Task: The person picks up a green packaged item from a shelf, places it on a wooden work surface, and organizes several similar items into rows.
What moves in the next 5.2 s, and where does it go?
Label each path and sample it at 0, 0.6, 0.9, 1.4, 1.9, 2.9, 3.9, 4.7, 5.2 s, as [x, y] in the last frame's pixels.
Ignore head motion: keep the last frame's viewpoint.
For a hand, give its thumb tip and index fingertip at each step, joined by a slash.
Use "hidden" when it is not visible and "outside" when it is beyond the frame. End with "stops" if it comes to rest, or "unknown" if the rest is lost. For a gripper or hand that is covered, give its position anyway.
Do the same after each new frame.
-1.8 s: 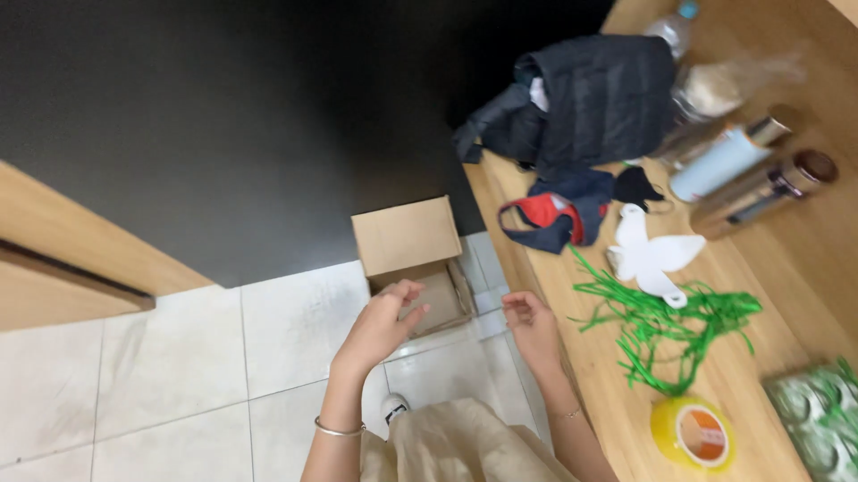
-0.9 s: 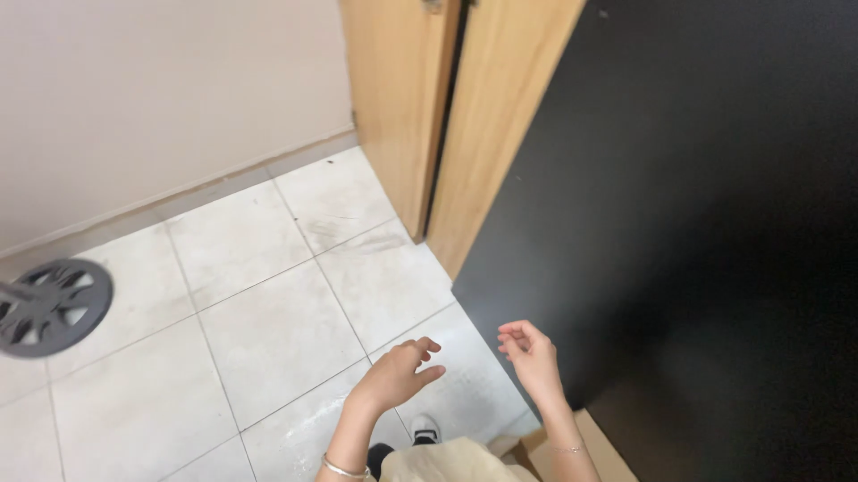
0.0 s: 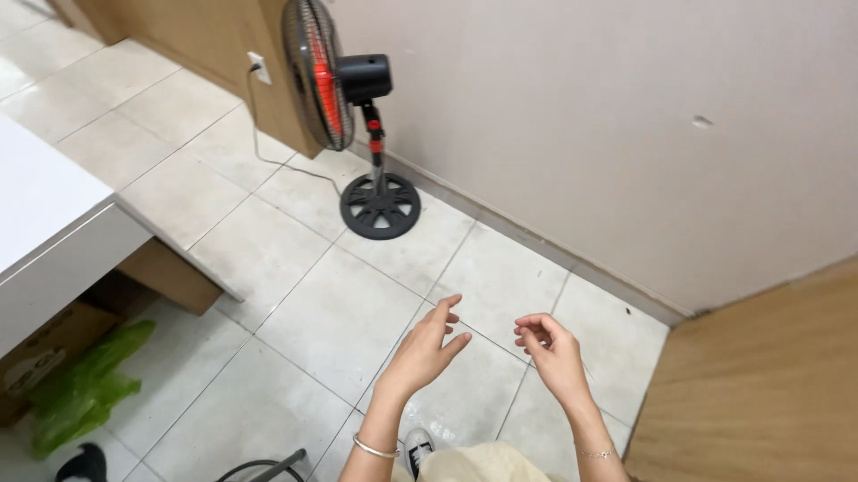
left hand: [472, 338]/[455, 299] [354, 201]/[313, 184] [315, 165]/[275, 160] [186, 109]/[169, 108] [93, 39]/[91, 40] outside outside outside outside
right hand: [524, 334]/[517, 329] [387, 179]/[381, 181] [334, 139]/[330, 142] [230, 98]/[227, 101] [150, 45]/[147, 48] outside outside outside outside

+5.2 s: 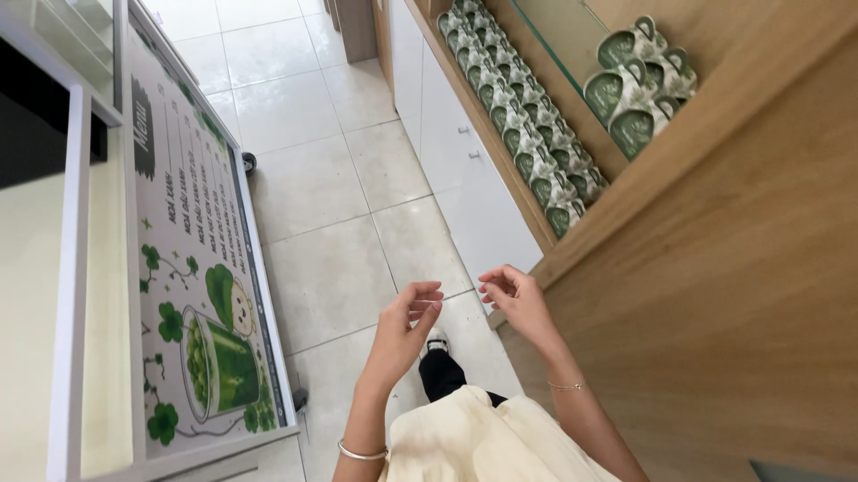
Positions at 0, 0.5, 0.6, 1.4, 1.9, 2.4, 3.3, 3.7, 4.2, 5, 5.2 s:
green and white gift box with green ribbon: hidden outside outside outside outside outside outside outside [403, 81] [393, 314] [443, 421]
left hand: [437, 304]/[438, 286] [393, 141]/[394, 134] [386, 121]/[388, 114] [368, 5]/outside outside outside outside outside [396, 44]/[430, 65] [394, 260]/[431, 310] [453, 364]/[494, 423]
right hand: [488, 285]/[481, 283] [439, 138]/[436, 137] [434, 124]/[431, 124] [406, 34]/[406, 34] outside outside outside outside [381, 52]/[398, 80] [366, 306]/[372, 340] [415, 417]/[420, 452]

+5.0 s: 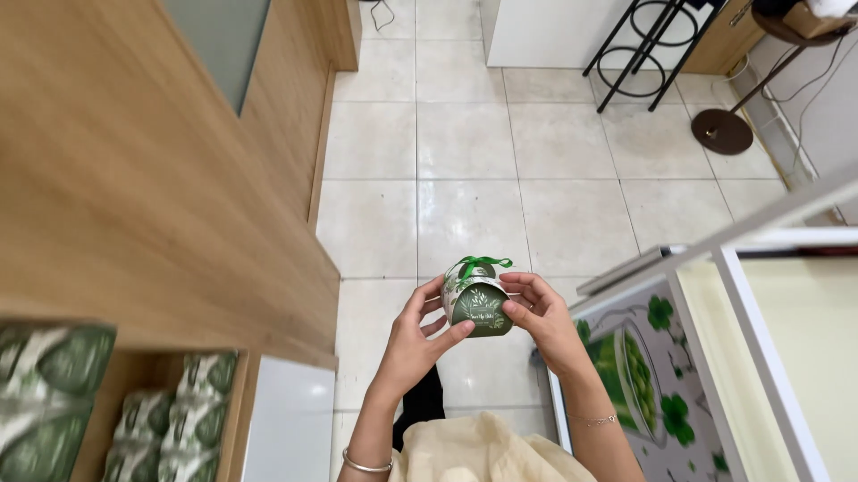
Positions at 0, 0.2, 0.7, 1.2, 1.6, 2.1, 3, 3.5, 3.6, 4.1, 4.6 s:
green and white gift box with green ribbon: [476, 301] [459, 200] [444, 68] outside outside outside outside outside outside outside outside
left hand: [473, 325]/[445, 277] [449, 210]/[428, 177] [431, 60]/[416, 55] outside outside outside outside outside outside outside outside
right hand: [506, 302]/[503, 278] [486, 198]/[485, 186] [466, 52]/[462, 58] outside outside outside outside outside outside outside outside

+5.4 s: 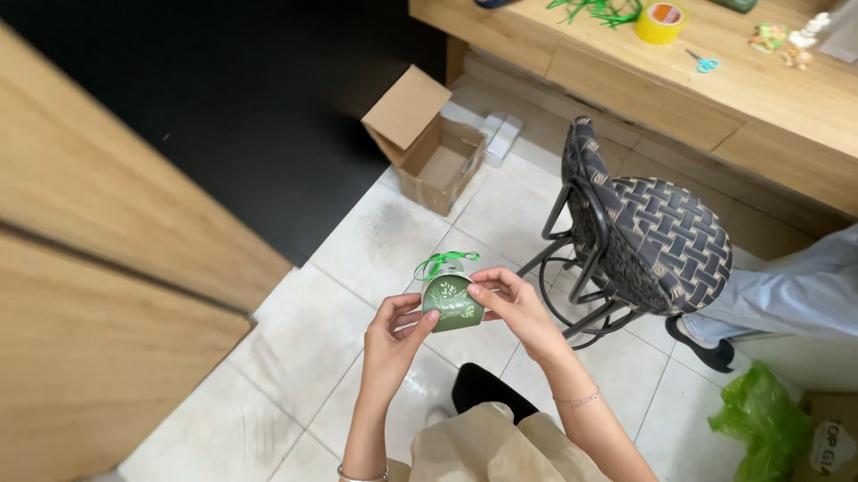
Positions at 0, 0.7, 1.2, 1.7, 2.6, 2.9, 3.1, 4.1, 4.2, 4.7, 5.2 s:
green and white gift box with green ribbon: [450, 299] [465, 96] [519, 51] outside outside outside outside outside outside outside hidden
left hand: [435, 314]/[419, 298] [450, 99]/[442, 97] [506, 48]/[501, 48] outside outside outside outside outside outside outside [399, 36]/[388, 46]
right hand: [476, 287]/[471, 279] [486, 87]/[484, 92] [539, 50]/[535, 58] outside outside outside outside outside outside outside [409, 16]/[402, 11]

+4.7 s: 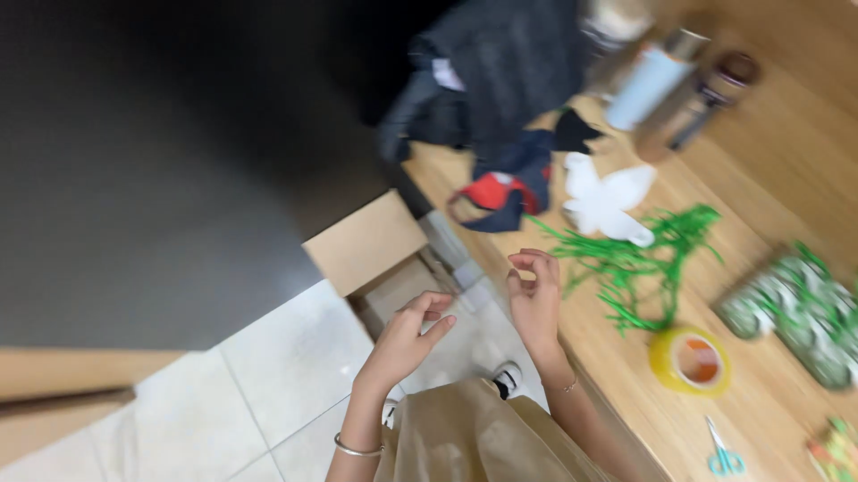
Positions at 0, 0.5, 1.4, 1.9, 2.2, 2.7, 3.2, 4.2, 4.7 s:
left hand: [453, 319]/[447, 300] [180, 400]/[178, 385] outside outside outside outside outside unknown
right hand: [514, 273]/[513, 259] [266, 302]/[254, 296] outside outside outside outside outside unknown

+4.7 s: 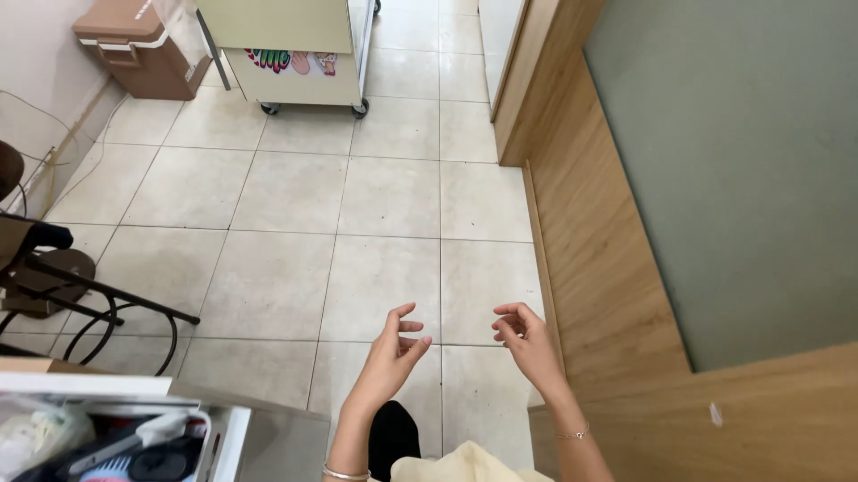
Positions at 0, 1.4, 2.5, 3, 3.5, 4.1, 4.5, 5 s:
left hand: [428, 338]/[412, 306] outside outside outside outside outside outside outside
right hand: [502, 321]/[496, 313] [505, 9]/[501, 9] outside outside outside outside stops

